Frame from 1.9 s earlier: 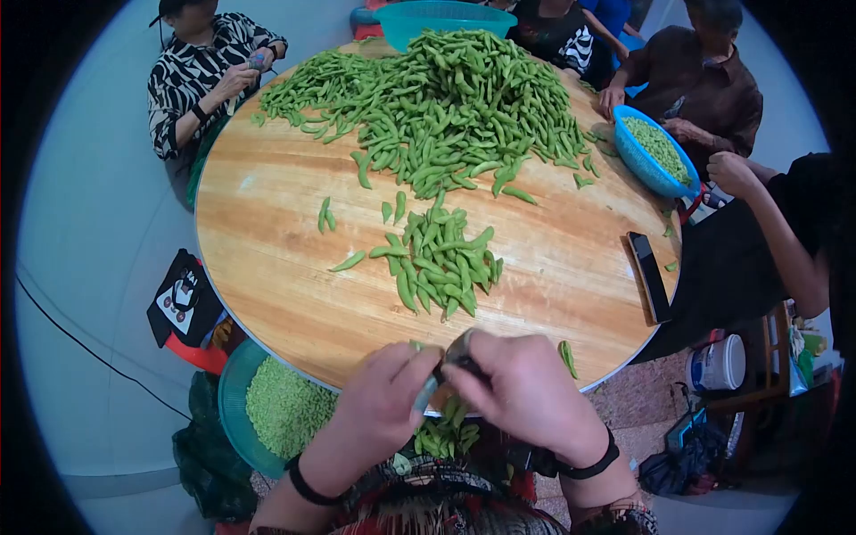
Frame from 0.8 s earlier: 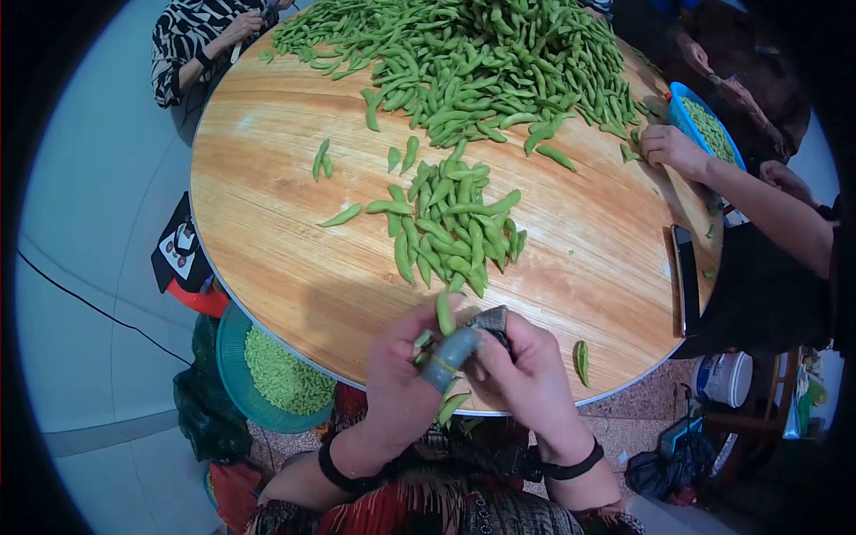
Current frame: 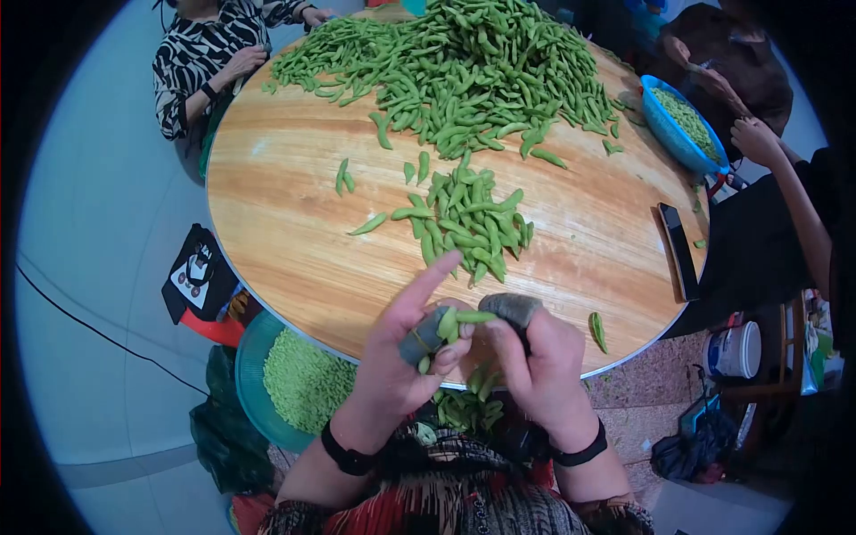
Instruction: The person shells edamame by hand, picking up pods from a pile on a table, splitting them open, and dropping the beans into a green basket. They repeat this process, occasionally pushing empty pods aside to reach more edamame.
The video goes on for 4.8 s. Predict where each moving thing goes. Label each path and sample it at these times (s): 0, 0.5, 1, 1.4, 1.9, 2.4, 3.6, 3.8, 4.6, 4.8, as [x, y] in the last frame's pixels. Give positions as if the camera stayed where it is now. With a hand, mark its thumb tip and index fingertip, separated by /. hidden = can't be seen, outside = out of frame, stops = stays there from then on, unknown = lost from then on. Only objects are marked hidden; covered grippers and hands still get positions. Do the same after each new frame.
green edamame pod: [471, 317] [460, 321] [451, 332] [446, 300] [450, 303] [496, 337] hidden hidden hidden hidden
green edamame pod: hidden hidden hidden hidden hidden [510, 259] [456, 290] [458, 293] [501, 335] [501, 335]
handful of shelled edamame beans: [425, 361] [427, 344] [428, 328] [430, 316] hidden hidden [435, 317] [429, 317] [405, 314] [443, 330]
left hand: [444, 317]/[445, 255] [450, 320]/[457, 292] [461, 330]/[463, 321] [471, 316]/[444, 274] [437, 304]/[445, 265] [431, 301]/[448, 275] [467, 315]/[465, 292] [455, 317]/[453, 280] [404, 295]/[409, 291] [442, 314]/[452, 307]
right hand: [488, 326]/[493, 310] [485, 318]/[477, 339] [487, 339]/[475, 356] [481, 322]/[476, 335] [473, 307]/[469, 321] [505, 284]/[522, 274] [480, 312]/[481, 322] [481, 309]/[478, 314] [502, 326]/[492, 289] [543, 246]/[550, 231]

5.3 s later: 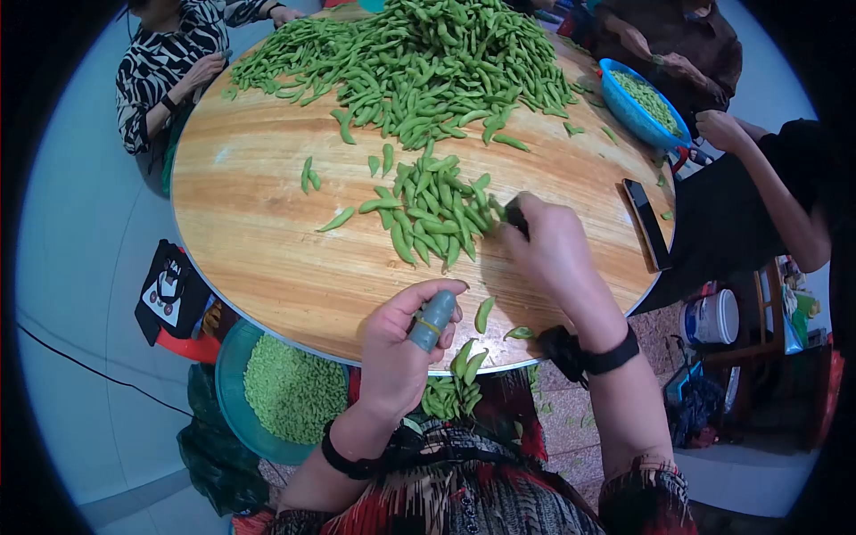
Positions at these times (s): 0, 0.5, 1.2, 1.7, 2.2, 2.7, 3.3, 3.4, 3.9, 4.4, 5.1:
green edamame pod: [498, 210] [453, 310] [449, 300] [450, 284] [485, 314] hidden hidden hidden hidden hidden hidden
green edamame pod: hidden hidden hidden hidden [496, 251] [442, 303] [445, 297] [444, 293] [489, 283] [471, 312] [460, 339]
handful of shelled edamame beans: [414, 316] [406, 316] [426, 321] [424, 338] [409, 329] [394, 319] [419, 316] [409, 319] hidden hidden hidden
left hand: [451, 311]/[458, 286] [434, 307]/[433, 290] [463, 323]/[457, 302] [417, 305]/[436, 307] [427, 304]/[442, 280] [432, 316]/[433, 289] [457, 319]/[456, 292] [446, 318]/[447, 284] [454, 321]/[461, 280] [437, 316]/[441, 292] [451, 340]/[464, 325]
right hand: [504, 230]/[520, 222] [477, 316]/[483, 333] [473, 318]/[472, 335] [488, 297]/[483, 277] [502, 274]/[491, 276] [473, 321]/[474, 349] [472, 312]/[467, 330] [479, 308]/[470, 328] [468, 274]/[460, 263] [491, 288]/[481, 279] [476, 324]/[464, 310]

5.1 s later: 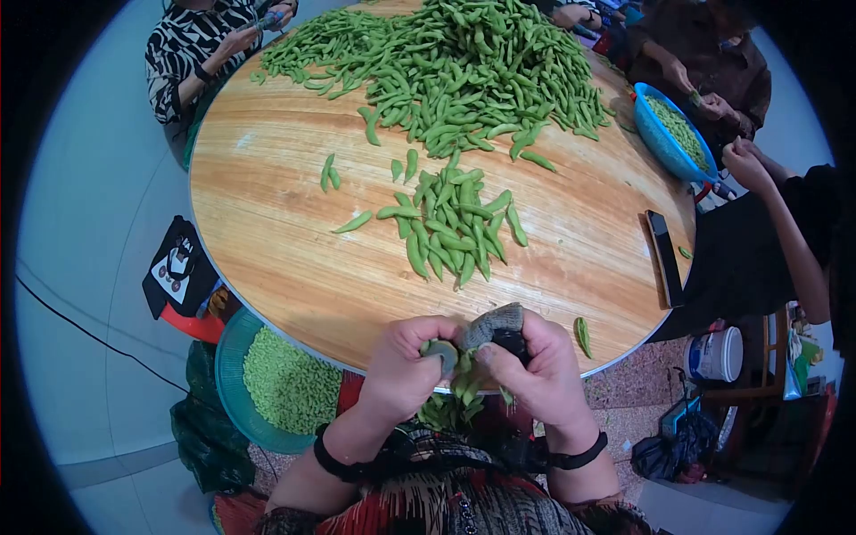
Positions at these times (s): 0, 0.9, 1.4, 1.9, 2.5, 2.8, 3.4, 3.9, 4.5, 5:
green edamame pod: hidden [492, 270] [464, 337] [468, 344] [460, 298] [461, 296] [424, 334] hidden hidden hidden
slender green edamame pod: [353, 223] [353, 223] [353, 223] [353, 223] [353, 223] [353, 223] [353, 223] [357, 219] [411, 328] [431, 327]
left hand: [455, 359]/[470, 346] [460, 333]/[486, 296] [450, 319]/[454, 320] [456, 326]/[454, 316] [446, 296]/[453, 276] [449, 294]/[459, 275] [354, 294]/[365, 262] [217, 350]/[209, 321] [395, 319]/[406, 304] [447, 345]/[450, 325]
right hand: [481, 349]/[471, 334] [512, 287]/[518, 284] [481, 333]/[470, 343] [483, 335]/[469, 355] [469, 309]/[481, 311] [461, 321]/[480, 314] [441, 342]/[444, 340] [376, 222]/[384, 222] [437, 334]/[440, 367] [459, 350]/[468, 367]

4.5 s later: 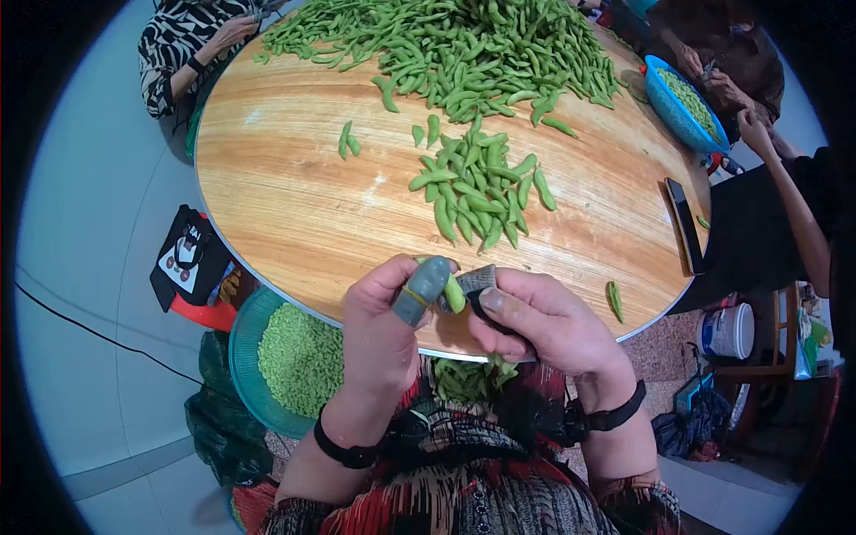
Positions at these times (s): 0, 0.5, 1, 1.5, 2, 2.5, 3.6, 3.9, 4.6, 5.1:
slender green edamame pod: [452, 290] [470, 290] [471, 262] hidden hidden hidden hidden hidden hidden hidden
long green edamame pod: [543, 189] [543, 189] [543, 185] [499, 263] [494, 277] [497, 273] [561, 266] [509, 407] hidden hidden
green edamame pod: hidden hidden hidden hidden hidden hidden [528, 191] [526, 192] [521, 285] [528, 303]
left hand: [435, 280]/[445, 265] [489, 308]/[492, 287] [453, 253]/[475, 250] [500, 307]/[510, 266] [502, 293]/[507, 288] [511, 293]/[508, 276] [504, 294]/[508, 270] [498, 297]/[506, 281] [499, 279]/[513, 260] [494, 287]/[512, 280]
right hand: [483, 294]/[486, 331] [502, 313]/[510, 331] [552, 193]/[566, 194] [526, 289]/[515, 290] [532, 296]/[524, 320] [532, 289]/[533, 306] [580, 231]/[567, 244] [526, 196]/[540, 193] [550, 289]/[542, 320] [532, 297]/[528, 321]

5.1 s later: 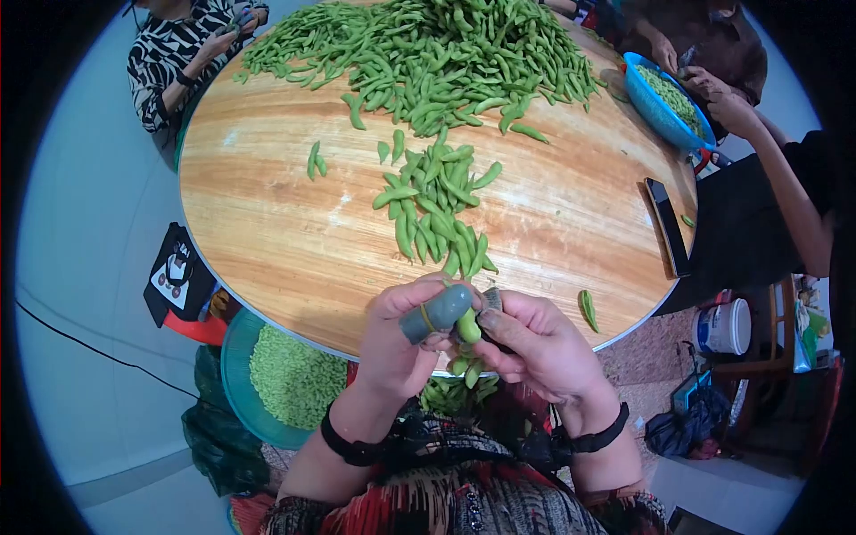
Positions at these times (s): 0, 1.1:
green edamame pod: [468, 322] [440, 283]
left hand: [445, 304]/[462, 297] [434, 295]/[448, 257]
right hand: [485, 313]/[481, 338] [466, 289]/[480, 292]

